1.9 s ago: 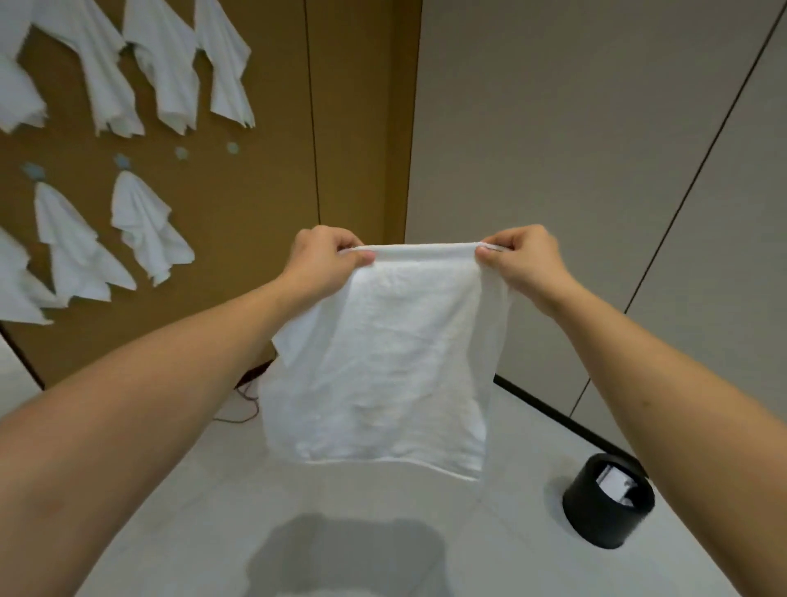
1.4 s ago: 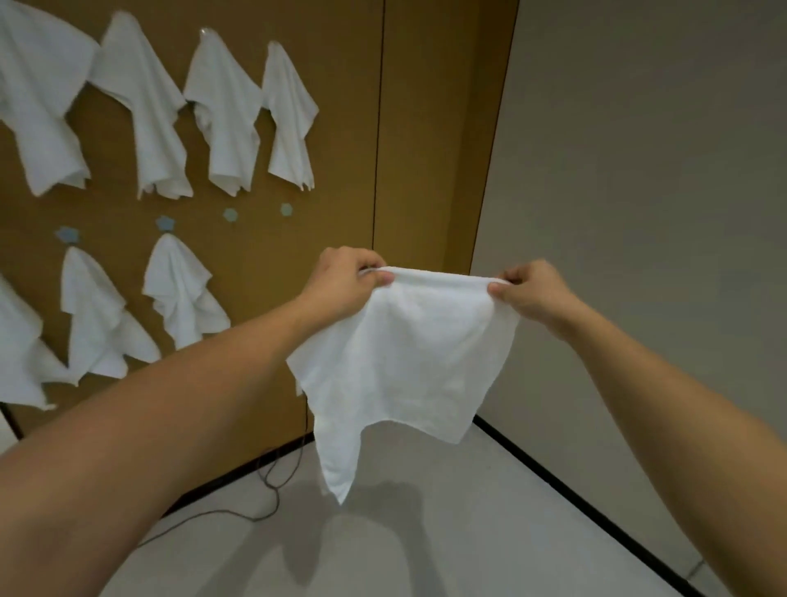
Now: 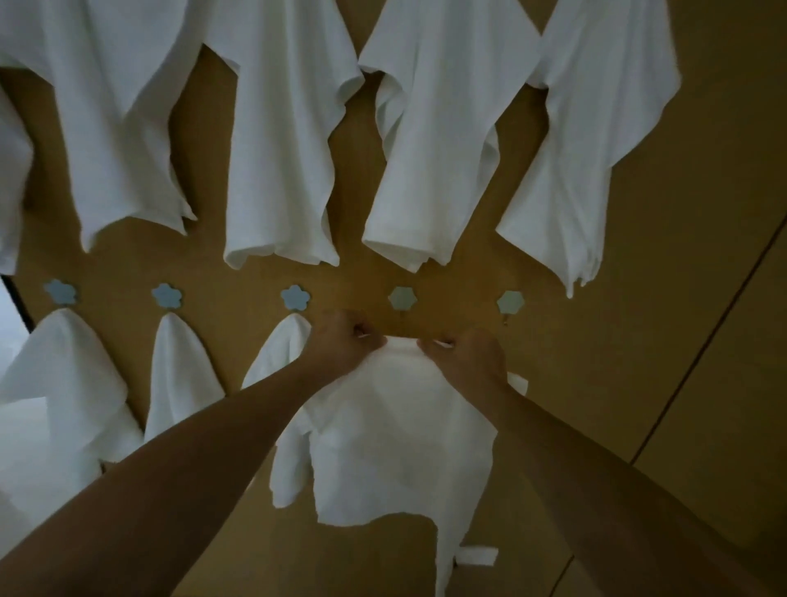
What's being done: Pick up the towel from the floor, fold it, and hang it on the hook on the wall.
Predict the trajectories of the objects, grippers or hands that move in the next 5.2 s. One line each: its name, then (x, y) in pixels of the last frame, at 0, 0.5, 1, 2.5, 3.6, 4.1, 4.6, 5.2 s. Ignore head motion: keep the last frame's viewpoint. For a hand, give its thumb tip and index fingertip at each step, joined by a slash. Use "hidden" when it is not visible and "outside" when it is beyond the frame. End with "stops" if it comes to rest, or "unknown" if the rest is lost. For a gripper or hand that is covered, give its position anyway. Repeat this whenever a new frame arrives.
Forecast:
white towel: (400, 437) (398, 398) (399, 379) hidden hidden hidden hidden hidden
left hand: (380, 336)/(371, 340) (387, 330)/(387, 334) (393, 371)/(384, 370) unknown
right hand: (421, 338)/(434, 356) (406, 327)/(414, 356) (412, 364)/(408, 356) unknown

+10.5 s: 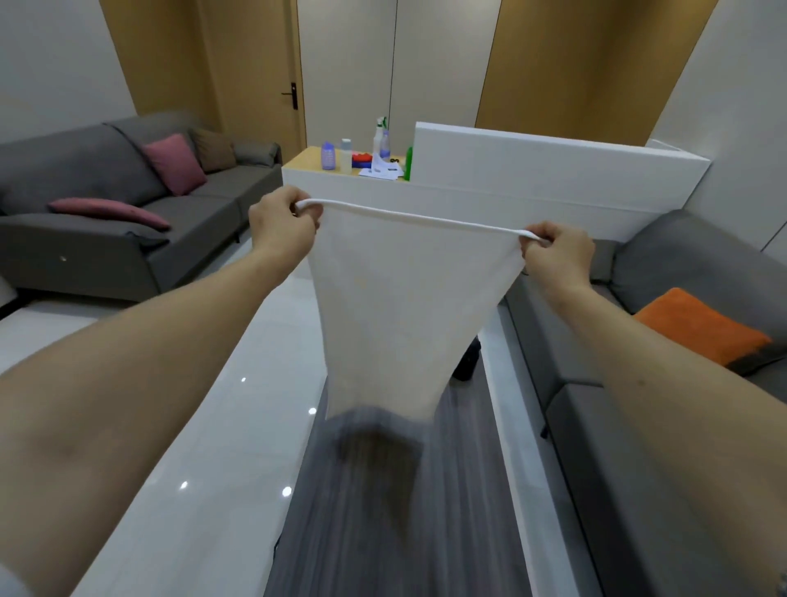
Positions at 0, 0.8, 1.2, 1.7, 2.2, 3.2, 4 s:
white towel: (400, 308) (398, 592) outside (381, 533) (380, 547) outside hidden
left hand: (315, 209)/(318, 209) outside (301, 589)/outside (322, 483)/(317, 485) outside outside unknown
right hand: (528, 240)/(516, 237) outside (471, 586)/(468, 590) (451, 499)/(459, 499) outside outside unknown

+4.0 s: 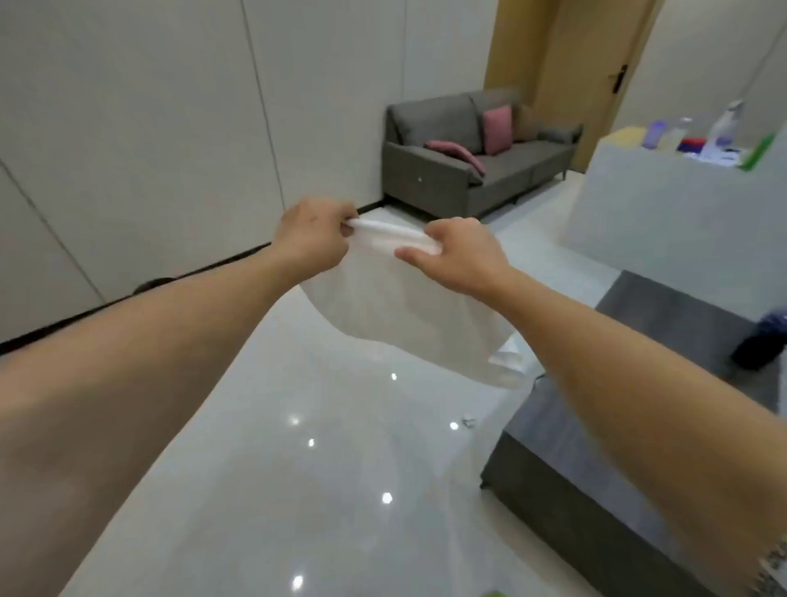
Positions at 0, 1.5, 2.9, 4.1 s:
white towel: (400, 302) outside outside outside
left hand: (339, 227)/(352, 226) outside unknown
right hand: (400, 243)/(436, 259) outside unknown

